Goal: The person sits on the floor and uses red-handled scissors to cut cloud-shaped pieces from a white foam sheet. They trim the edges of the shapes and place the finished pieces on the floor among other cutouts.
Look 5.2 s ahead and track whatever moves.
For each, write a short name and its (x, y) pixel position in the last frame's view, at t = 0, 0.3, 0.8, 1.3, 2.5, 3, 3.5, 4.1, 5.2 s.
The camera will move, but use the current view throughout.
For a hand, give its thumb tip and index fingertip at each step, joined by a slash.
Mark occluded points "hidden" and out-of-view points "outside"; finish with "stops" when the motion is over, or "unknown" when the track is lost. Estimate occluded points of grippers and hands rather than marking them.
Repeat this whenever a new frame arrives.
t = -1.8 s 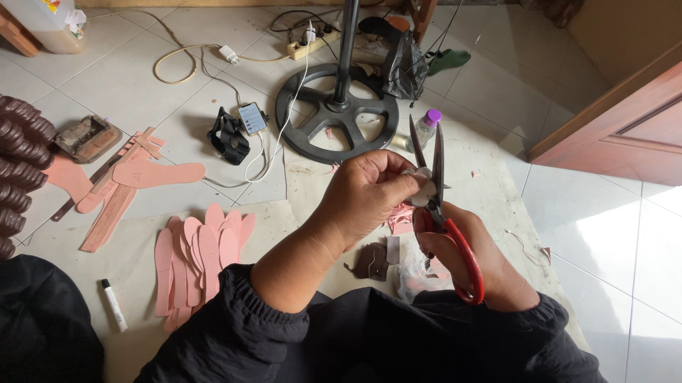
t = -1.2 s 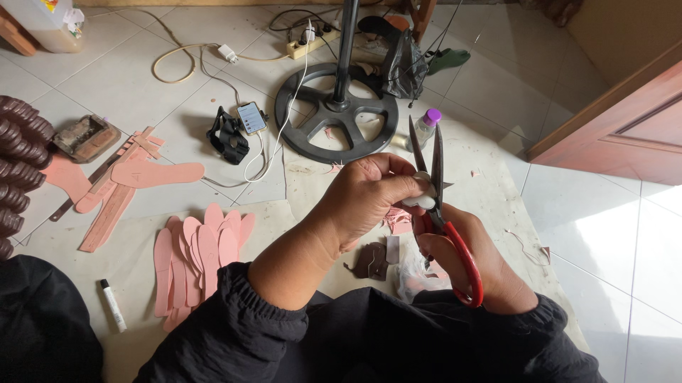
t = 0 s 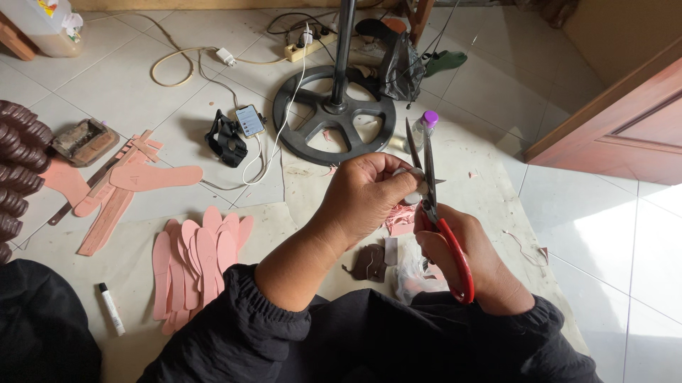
red-handled scissors: (432, 213) (434, 208) (473, 184) (507, 215) (496, 254) (538, 255) (501, 242) (488, 224) (480, 156)
small flower cutout, white and brown: (415, 186) (417, 187) (403, 173) (335, 167) (278, 254) (287, 258) (287, 258) (287, 258) hidden
foam strip with two flower outlines: (365, 263) (365, 263) (365, 263) (365, 263) (365, 263) (374, 261) (378, 261) (370, 256) (412, 190)
left hand: (413, 177)/(417, 176) (418, 174)/(420, 171) (395, 181)/(398, 147) (330, 159)/(323, 158) (291, 272)/(284, 252) (375, 282)/(369, 250) (382, 280)/(370, 249) (369, 259)/(367, 249) (408, 177)/(409, 179)
right hand: (421, 236)/(422, 237) (426, 230)/(427, 237) (465, 191)/(443, 201) (500, 230)/(473, 233) (486, 238)/(472, 243) (507, 264)/(493, 270) (481, 251)/(475, 265) (468, 231)/(464, 248) (450, 171)/(442, 171)

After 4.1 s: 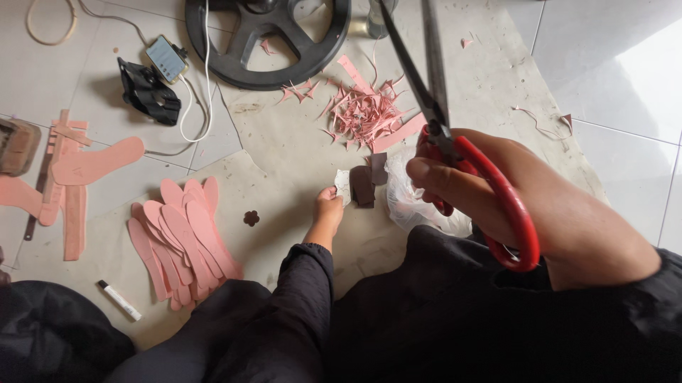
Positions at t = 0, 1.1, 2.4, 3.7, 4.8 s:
red-handled scissors: (443, 140) (399, 33) (356, 93) (360, 100) (373, 107)
foam strip with two flower outlines: (342, 186) (275, 145) (225, 94) (185, 113) (212, 130)
left hand: (347, 185)/(344, 174) (304, 104)/(310, 103) (283, 50)/(279, 57) (265, 54)/(282, 43) (285, 65)/(307, 69)
right hand: (411, 162)/(419, 179) (356, 77)/(351, 79) (341, 140)/(350, 131) (353, 148)/(356, 142) (368, 156)/(376, 145)

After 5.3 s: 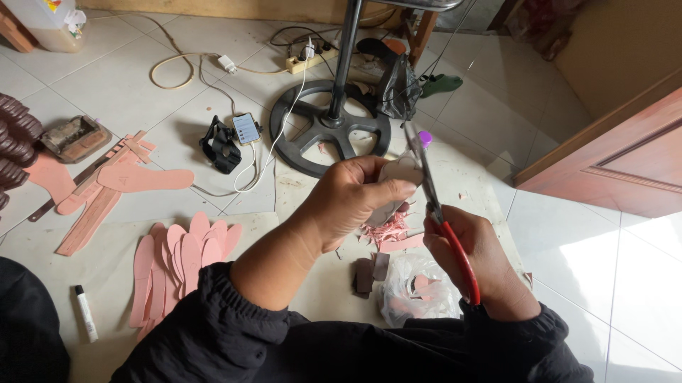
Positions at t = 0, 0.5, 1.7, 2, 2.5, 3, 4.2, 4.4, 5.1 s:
foam strip with two flower outlines: (394, 187) (391, 150) (381, 162) (386, 167) (382, 164) (379, 164) (381, 165) (390, 164) (402, 197)
left hand: (405, 189)/(406, 183) (415, 171)/(410, 157) (409, 172)/(410, 160) (414, 179)/(417, 173) (409, 178)/(412, 171) (404, 183)/(409, 170) (399, 173)/(401, 161) (391, 161)/(385, 154) (414, 190)/(403, 176)
right hand: (428, 238)/(431, 238) (419, 229)/(418, 235) (410, 234)/(412, 236) (411, 238)/(411, 234) (418, 243)/(421, 238) (419, 247)/(423, 244) (421, 245)/(422, 242) (429, 243)/(430, 244) (424, 256)/(427, 246)

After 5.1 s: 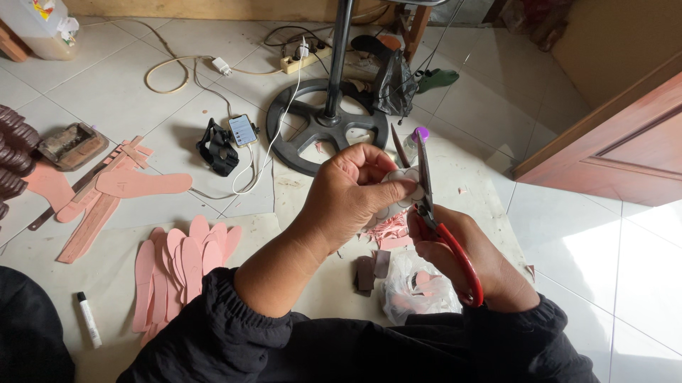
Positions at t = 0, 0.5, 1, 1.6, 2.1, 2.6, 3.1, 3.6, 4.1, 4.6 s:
red-handled scissors: (428, 215) (427, 214) (424, 214) (424, 214) (426, 215) (426, 214) (424, 213) (428, 219) (431, 222) (444, 195)
foam strip with two flower outlines: (396, 193) (398, 201) (394, 202) (397, 201) (400, 201) (394, 201) (392, 202) (392, 206) (387, 210) (402, 165)
left hand: (408, 185)/(397, 172) (405, 186)/(403, 173) (404, 182)/(404, 178) (402, 181)/(405, 175) (404, 184)/(408, 177) (403, 182)/(410, 175) (401, 180)/(406, 175) (403, 186)/(407, 185) (402, 192)/(405, 188) (415, 205)/(419, 174)
right hand: (421, 251)/(423, 242) (417, 244)/(419, 241) (415, 245)/(420, 246) (413, 247)/(414, 243) (412, 243)/(413, 240) (413, 242)/(413, 237) (417, 244)/(419, 239) (419, 251)/(423, 246) (424, 249)/(427, 246) (431, 219)/(426, 222)

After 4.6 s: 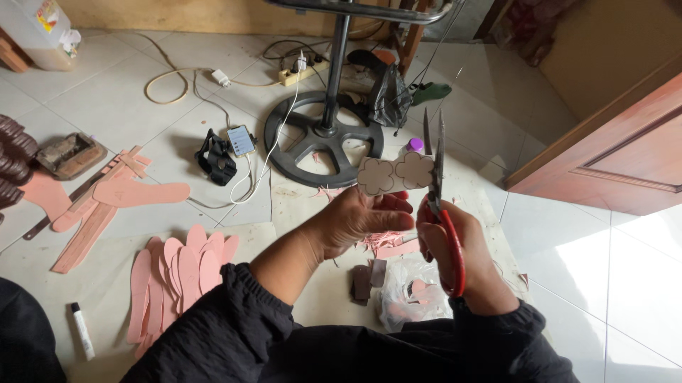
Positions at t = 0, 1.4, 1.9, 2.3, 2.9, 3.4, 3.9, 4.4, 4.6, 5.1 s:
red-handled scissors: (436, 202) (418, 214) (419, 214) (416, 214) (412, 216) (414, 219) (414, 218) (416, 219) (417, 218) (442, 206)
foam strip with two flower outlines: (395, 173) (371, 181) (371, 181) (368, 179) (368, 178) (366, 175) (367, 171) (370, 170) (370, 170) (366, 164)
left hand: (408, 212)/(412, 182) (395, 184)/(403, 176) (397, 187)/(405, 175) (397, 184)/(402, 176) (400, 187)/(403, 186) (397, 186)/(404, 183) (397, 189)/(401, 188) (396, 192)/(400, 192) (394, 191)/(399, 190) (390, 185)/(391, 178)
right hand: (424, 226)/(420, 229) (407, 242)/(409, 243) (408, 243)/(410, 244) (405, 241)/(407, 245) (401, 247)/(398, 243) (404, 244)/(404, 247) (404, 247)/(401, 246) (408, 247)/(411, 246) (408, 245)/(412, 247) (430, 216)/(416, 228)

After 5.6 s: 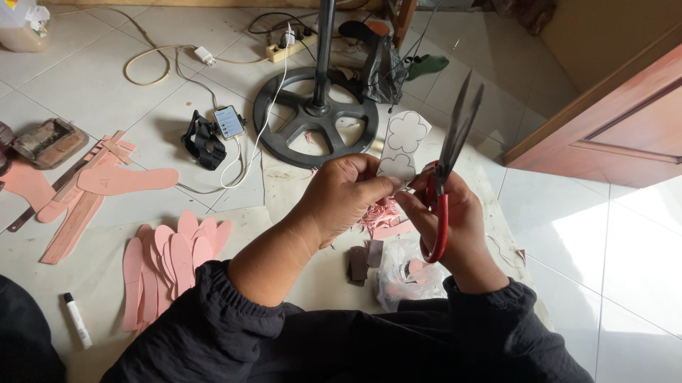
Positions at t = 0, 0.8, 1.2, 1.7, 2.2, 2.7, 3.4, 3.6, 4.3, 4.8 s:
red-handled scissors: (440, 181) (403, 191) (407, 194) (409, 195) (407, 198) (407, 200) (405, 201) (405, 201) (415, 204) (419, 203)
foam strip with two flower outlines: (402, 149) (365, 116) (381, 121) (380, 119) (380, 121) (386, 128) (380, 125) (376, 134) (377, 165) (382, 168)
left hand: (395, 181)/(394, 185) (372, 153)/(369, 145) (385, 162)/(377, 144) (383, 160)/(378, 142) (383, 163)/(375, 141) (389, 170)/(381, 147) (383, 167)/(374, 144) (383, 161)/(384, 154) (394, 177)/(405, 167) (403, 175)/(411, 167)
right hand: (401, 195)/(413, 189) (387, 206)/(381, 208) (394, 206)/(389, 211) (394, 206)/(391, 213) (393, 211)/(392, 220) (394, 215)/(392, 223) (391, 215)/(392, 224) (393, 218)/(394, 228) (398, 226)/(400, 230) (404, 229)/(402, 225)

